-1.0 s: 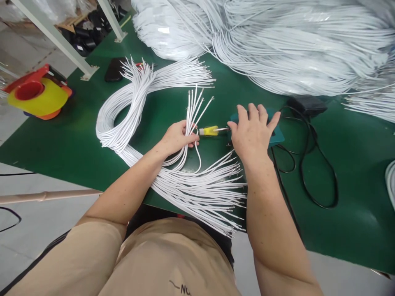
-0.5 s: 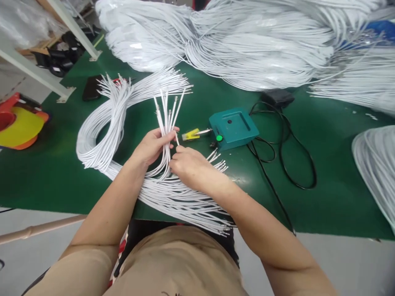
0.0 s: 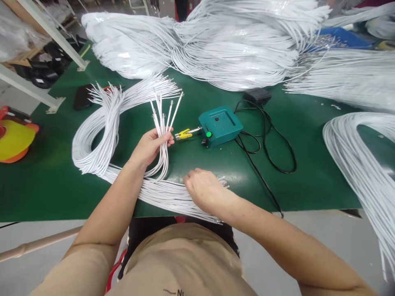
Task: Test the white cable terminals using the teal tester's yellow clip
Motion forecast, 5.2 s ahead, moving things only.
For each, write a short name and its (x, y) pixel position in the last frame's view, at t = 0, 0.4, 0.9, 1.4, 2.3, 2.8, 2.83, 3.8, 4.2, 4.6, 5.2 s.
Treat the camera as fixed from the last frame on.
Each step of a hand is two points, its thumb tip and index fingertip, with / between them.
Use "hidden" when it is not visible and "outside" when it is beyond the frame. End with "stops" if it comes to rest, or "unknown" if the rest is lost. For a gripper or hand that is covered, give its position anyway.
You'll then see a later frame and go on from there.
bunch of white cables: (163, 137) (168, 144) (165, 138) (164, 136) (164, 137) (163, 139) (163, 139) (165, 137) (165, 137) (159, 136) (162, 135)
single white cable: hidden (187, 130) (184, 158) (175, 160) (179, 157) (180, 159) (180, 159) (182, 158) (182, 158) (180, 157) (169, 186)
left hand: (173, 134)/(174, 131) (180, 146)/(177, 140) (184, 138)/(169, 137) (180, 137)/(168, 136) (179, 138)/(178, 126) (176, 140)/(176, 130) (177, 140)/(176, 130) (178, 139)/(175, 132) (177, 142)/(175, 133) (173, 138)/(170, 131) (172, 132)/(174, 130)
right hand: (195, 187)/(190, 190) (192, 118)/(193, 125) (176, 130)/(177, 136) (177, 134)/(179, 137) (179, 132)/(178, 136) (179, 136)/(177, 137) (179, 136)/(177, 138) (192, 130)/(189, 132) (201, 120)/(200, 111) (181, 138)/(178, 136) (176, 181)/(179, 188)

